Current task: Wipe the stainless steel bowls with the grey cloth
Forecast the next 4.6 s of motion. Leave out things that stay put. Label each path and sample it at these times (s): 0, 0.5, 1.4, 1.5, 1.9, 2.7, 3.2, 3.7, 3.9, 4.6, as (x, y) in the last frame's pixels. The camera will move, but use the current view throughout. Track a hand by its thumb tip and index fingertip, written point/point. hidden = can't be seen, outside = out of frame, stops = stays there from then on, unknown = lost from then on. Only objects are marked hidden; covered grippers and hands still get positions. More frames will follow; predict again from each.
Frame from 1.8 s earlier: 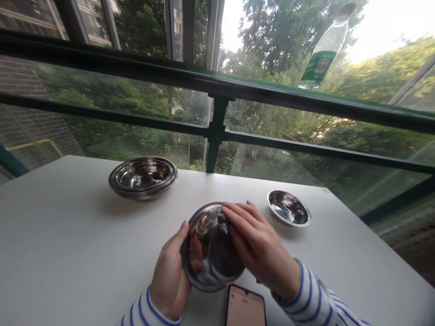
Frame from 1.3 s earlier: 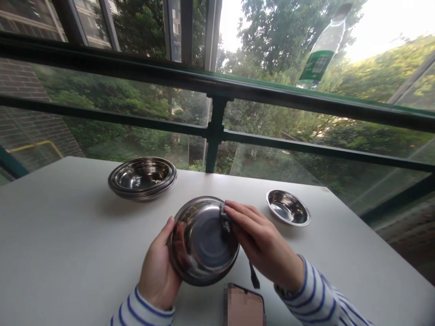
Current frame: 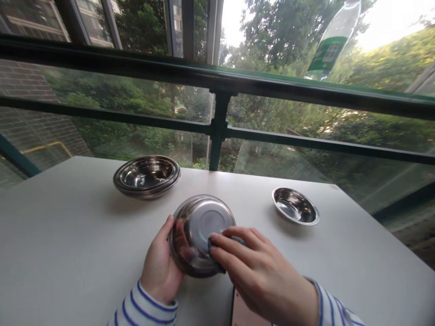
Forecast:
stainless steel bowl: (202, 235) (199, 230) (206, 235) (206, 237) (208, 236) (208, 241) stops
grey cloth: (211, 244) (226, 240) (213, 245) (217, 246) (213, 247) (219, 235) (219, 234) (223, 234) (228, 233) (230, 233)
left hand: (179, 218)/(189, 214) (172, 217)/(177, 214) (184, 220)/(189, 220) (184, 220)/(190, 219) (186, 220)/(194, 221) (189, 221)/(198, 222) (191, 221)/(199, 222) (190, 221)/(197, 220) (188, 221)/(194, 219) (185, 220)/(190, 218)
right hand: (232, 257)/(214, 245) (235, 252)/(219, 241) (231, 265)/(212, 254) (233, 262)/(213, 250) (228, 269)/(212, 252) (230, 256)/(217, 239) (233, 251)/(219, 237) (238, 244)/(223, 232) (241, 240)/(224, 231) (245, 240)/(227, 235)

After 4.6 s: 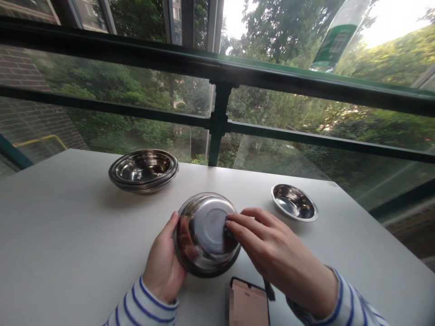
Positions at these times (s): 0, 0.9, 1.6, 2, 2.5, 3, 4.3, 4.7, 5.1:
grey cloth: (228, 228) (261, 227) (220, 220) (219, 219) (210, 230) (202, 228) (212, 204) (200, 219) (217, 198)
left hand: (183, 215)/(188, 213) (191, 218)/(199, 217) (193, 216)/(203, 215) (194, 215)/(203, 213) (193, 212)/(200, 215) (197, 212)/(209, 211) (197, 212)/(206, 214) (197, 213)/(206, 214) unknown
right hand: (243, 236)/(225, 230) (222, 245)/(207, 228) (230, 236)/(214, 219) (229, 237)/(211, 215) (226, 246)/(212, 229) (216, 256)/(201, 229) (223, 217)/(211, 200) (210, 241)/(198, 221) (227, 210)/(215, 198)

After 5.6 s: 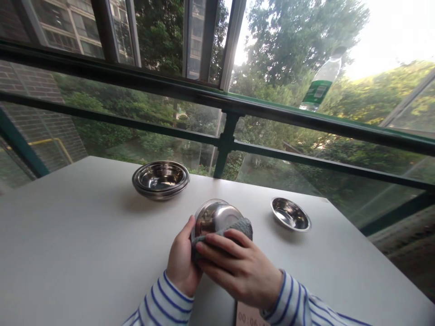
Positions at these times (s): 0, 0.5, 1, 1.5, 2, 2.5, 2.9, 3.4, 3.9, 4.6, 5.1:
stainless steel bowl: (215, 225) (213, 224) (213, 221) (213, 227) (221, 237) (215, 240) (221, 238) (220, 244) (216, 220) (217, 226) (215, 240)
grey cloth: (235, 231) (236, 234) (241, 237) (235, 219) (231, 205) (241, 216) (229, 206) (221, 211) (234, 225) (238, 240) (222, 210)
left hand: (200, 218)/(211, 220) (196, 219)/(205, 219) (188, 214)/(199, 205) (191, 216)/(201, 209) (201, 217)/(209, 216) (206, 218)/(212, 218) (202, 216)/(209, 217) (205, 219)/(214, 215) (202, 219)/(214, 220) (195, 218)/(205, 214) (195, 218)/(207, 215)
right hand: (213, 271)/(202, 265) (215, 274)/(202, 268) (234, 265)/(219, 259) (243, 238)/(237, 216) (241, 216)/(231, 201) (215, 258)/(201, 241) (237, 213)/(229, 204) (231, 221)/(219, 212) (207, 267)/(198, 257) (218, 277)/(209, 274) (232, 226)/(220, 213)

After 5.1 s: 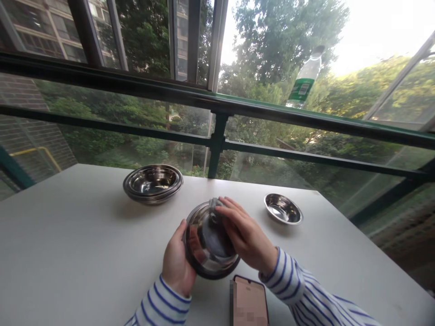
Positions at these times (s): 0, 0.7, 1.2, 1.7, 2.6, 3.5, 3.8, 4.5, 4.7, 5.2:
stainless steel bowl: (211, 240) (218, 243) (208, 244) (211, 231) (207, 219) (202, 214) (210, 210) (231, 219) (229, 221) (221, 225)
grey cloth: (215, 209) (221, 207) (231, 215) (234, 237) (225, 228) (252, 222) (255, 221) (257, 221) (260, 220) (271, 227)
left hand: (190, 220)/(201, 216) (198, 219)/(209, 216) (194, 219)/(204, 215) (187, 217)/(199, 209) (188, 218)/(194, 220) (182, 205)/(187, 213) (195, 204)/(196, 219) (225, 225)/(225, 232) (234, 235)/(229, 242) (236, 246)/(228, 250)
right hand: (226, 225)/(213, 212) (231, 211)/(220, 203) (202, 257)/(190, 247) (233, 264)/(224, 262) (205, 266)/(189, 260) (262, 237)/(250, 229) (265, 236)/(253, 228) (267, 236)/(255, 227) (269, 235)/(258, 224) (271, 224)/(269, 212)

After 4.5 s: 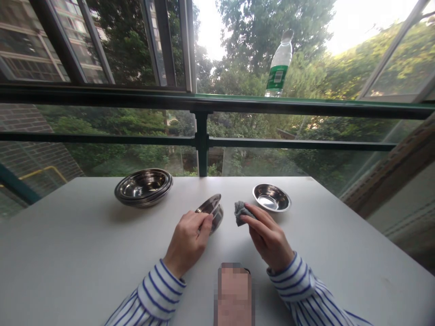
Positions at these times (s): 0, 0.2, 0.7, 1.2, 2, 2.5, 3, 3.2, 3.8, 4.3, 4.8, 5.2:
stainless steel bowl: (209, 213) (208, 215) (205, 220) (202, 223) stops
grey cloth: (242, 213) (244, 212) (258, 217) (246, 227) (228, 197) (228, 193) (227, 194) (221, 194) (215, 182) (217, 187) (220, 204) (221, 203)
left hand: (211, 219)/(213, 226) (220, 228)/(219, 235) (226, 239)/(220, 243) (246, 221)/(243, 213) (213, 182)/(214, 182) (205, 178)/(208, 181) (208, 180)/(209, 177) (201, 176)/(201, 173) (194, 174)/(189, 169) (188, 172)/(186, 172) (187, 172)/(183, 172) (180, 186)/(180, 172)
right hand: (252, 226)/(240, 218) (255, 224)/(242, 215) (257, 215)/(255, 203) (251, 219)/(245, 203) (239, 223)/(236, 202) (255, 170)/(251, 176) (256, 171)/(252, 175) (251, 174)/(250, 174) (243, 180)/(240, 178) (263, 169)/(258, 169) (267, 170)/(264, 169) (272, 173)/(268, 169)

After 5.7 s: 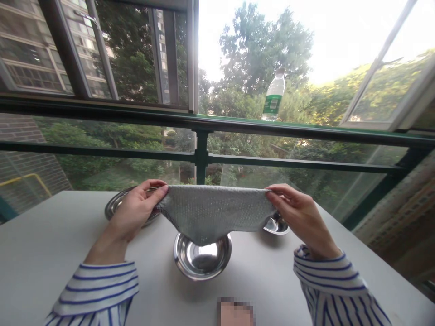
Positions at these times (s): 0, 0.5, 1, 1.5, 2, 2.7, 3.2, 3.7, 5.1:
grey cloth: (214, 211) (237, 219) (233, 213) (229, 216) (211, 212) (223, 216) (221, 221) (222, 226) (258, 232)
left hand: (171, 190)/(167, 186) (199, 219)/(200, 201) (199, 217)/(204, 214) (210, 199)/(216, 207) (211, 208)/(215, 197) (213, 217)/(215, 201) (213, 209)/(210, 196) (214, 206)/(211, 196) (187, 241)/(189, 230)
right hand: (267, 195)/(263, 192) (273, 187)/(270, 187) (271, 187)/(270, 189) (253, 200)/(252, 196) (230, 224)/(221, 209) (243, 210)/(238, 200) (252, 227)/(235, 216) (226, 225)/(217, 212) (265, 227)/(262, 217)

